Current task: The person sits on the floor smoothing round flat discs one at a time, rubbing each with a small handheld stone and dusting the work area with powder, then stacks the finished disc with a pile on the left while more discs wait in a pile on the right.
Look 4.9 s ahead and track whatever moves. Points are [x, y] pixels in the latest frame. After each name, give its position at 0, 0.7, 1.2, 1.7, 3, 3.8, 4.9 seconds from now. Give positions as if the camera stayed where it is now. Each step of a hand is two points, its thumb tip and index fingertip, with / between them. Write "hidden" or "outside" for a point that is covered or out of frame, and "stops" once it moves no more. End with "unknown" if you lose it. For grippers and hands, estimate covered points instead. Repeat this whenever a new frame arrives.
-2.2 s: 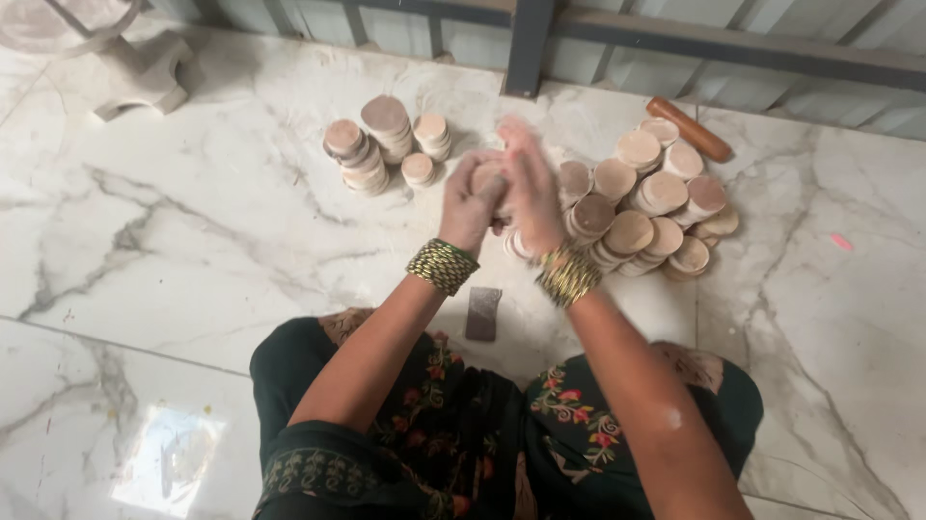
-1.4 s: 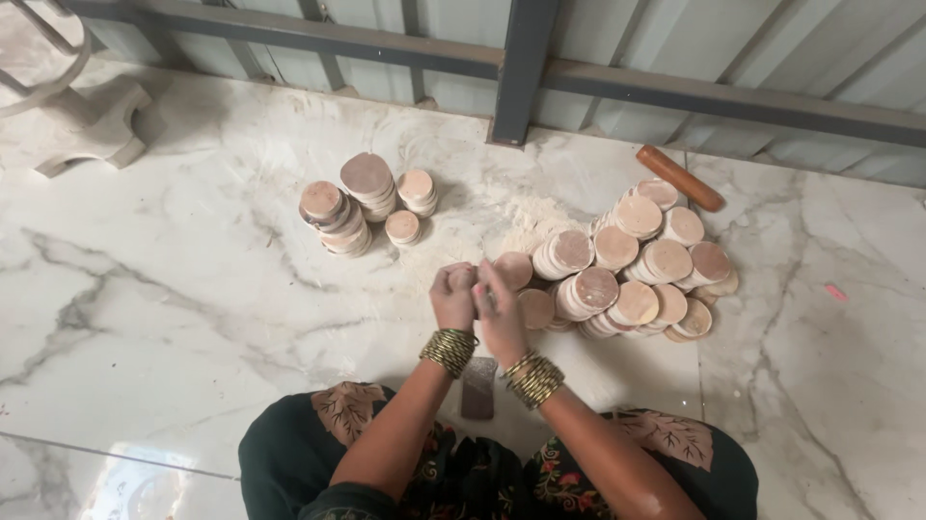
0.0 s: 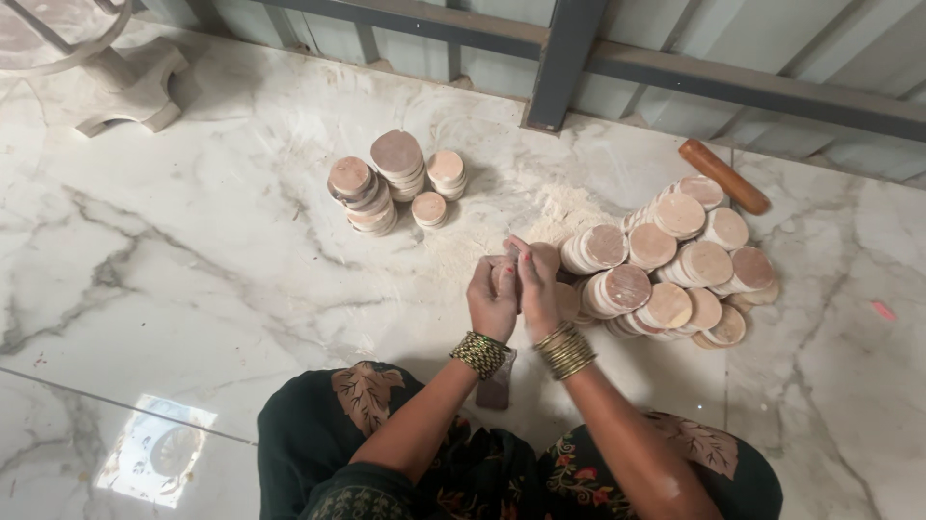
small grey sanding piece: hidden hidden hidden [584, 230] [528, 250] [523, 244] hidden
pinkish-brown flat disc: [505, 276] hidden hidden [517, 256] hidden hidden [545, 260]
pale peach flat disc: [428, 207] [428, 207] [428, 207] [428, 207] [428, 213] [479, 265] [501, 272]
left hand: [501, 263]/[503, 261] [497, 256]/[504, 258] [485, 259]/[487, 260] [505, 258]/[503, 238] [438, 230]/[422, 201] [474, 251]/[470, 229] [467, 251]/[475, 252]
right hand: [527, 250]/[508, 238] [521, 257]/[509, 239] [488, 272]/[489, 242] [607, 216]/[581, 197] [544, 239]/[525, 227] [538, 232]/[517, 219] [489, 262]/[494, 236]

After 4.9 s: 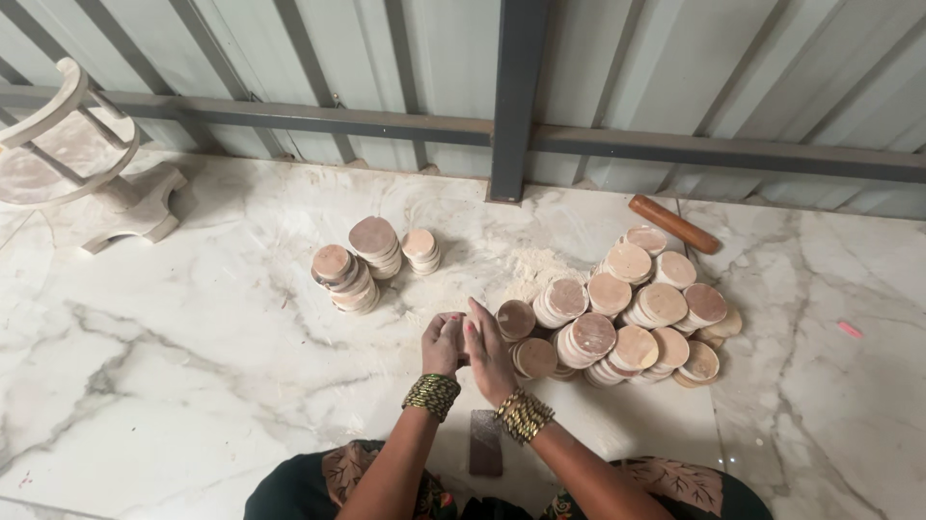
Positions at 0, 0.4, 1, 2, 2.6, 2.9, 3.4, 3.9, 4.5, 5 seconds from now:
pale peach flat disc: [480, 332] [489, 334] [478, 322] [475, 332] [485, 327] [474, 326] [457, 325] hidden hidden [533, 356]
left hand: [451, 318]/[460, 318] [500, 335]/[503, 327] [470, 309]/[475, 313] [474, 322]/[480, 321] [491, 320]/[495, 320] [474, 312]/[481, 310] [452, 310]/[456, 312] [465, 316]/[472, 324] [482, 326]/[489, 329] [518, 364]/[518, 347]
right hand: [469, 325]/[473, 300] [502, 305]/[485, 303] [495, 314]/[488, 297] [487, 325]/[480, 301] [510, 305]/[491, 301] [494, 319]/[484, 301] [463, 341]/[471, 313] [476, 332]/[473, 312] [501, 307]/[484, 301] [596, 259]/[571, 244]

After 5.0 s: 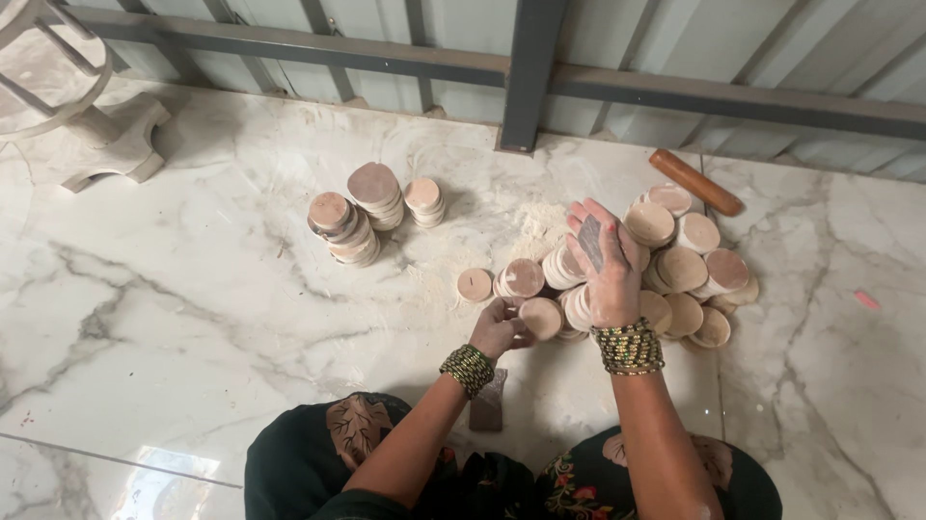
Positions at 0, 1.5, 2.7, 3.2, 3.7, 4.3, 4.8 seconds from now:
small grey sanding piece: [589, 241] [534, 256] hidden hidden hidden [511, 265] [502, 272]
pale beige flat disc: [475, 285] [462, 264] hidden hidden [490, 298] [505, 296] [509, 306]
left hand: [520, 323]/[521, 306] [469, 280]/[470, 250] [471, 295]/[478, 292] [471, 281]/[473, 282] [488, 291]/[491, 287] [504, 292]/[499, 279] [499, 284]/[503, 285]
right hand: [614, 220]/[587, 202] [548, 240]/[525, 229] [478, 288]/[472, 274] [485, 278]/[481, 259] [502, 268]/[478, 265] [538, 250]/[499, 248] [511, 264]/[492, 258]

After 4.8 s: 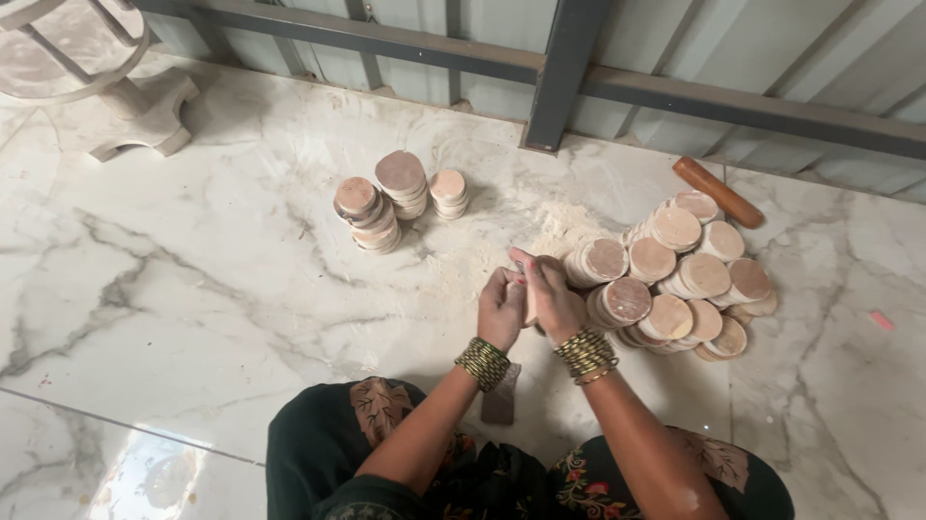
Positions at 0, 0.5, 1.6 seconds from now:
small grey sanding piece: [519, 269] hidden [577, 251]
pale beige flat disc: [528, 302] [504, 281] [546, 267]
left hand: [515, 280]/[518, 281] [487, 275]/[488, 265] [387, 199]/[335, 173]
right hand: [530, 261]/[509, 254] [581, 236]/[561, 219] [598, 237]/[576, 219]

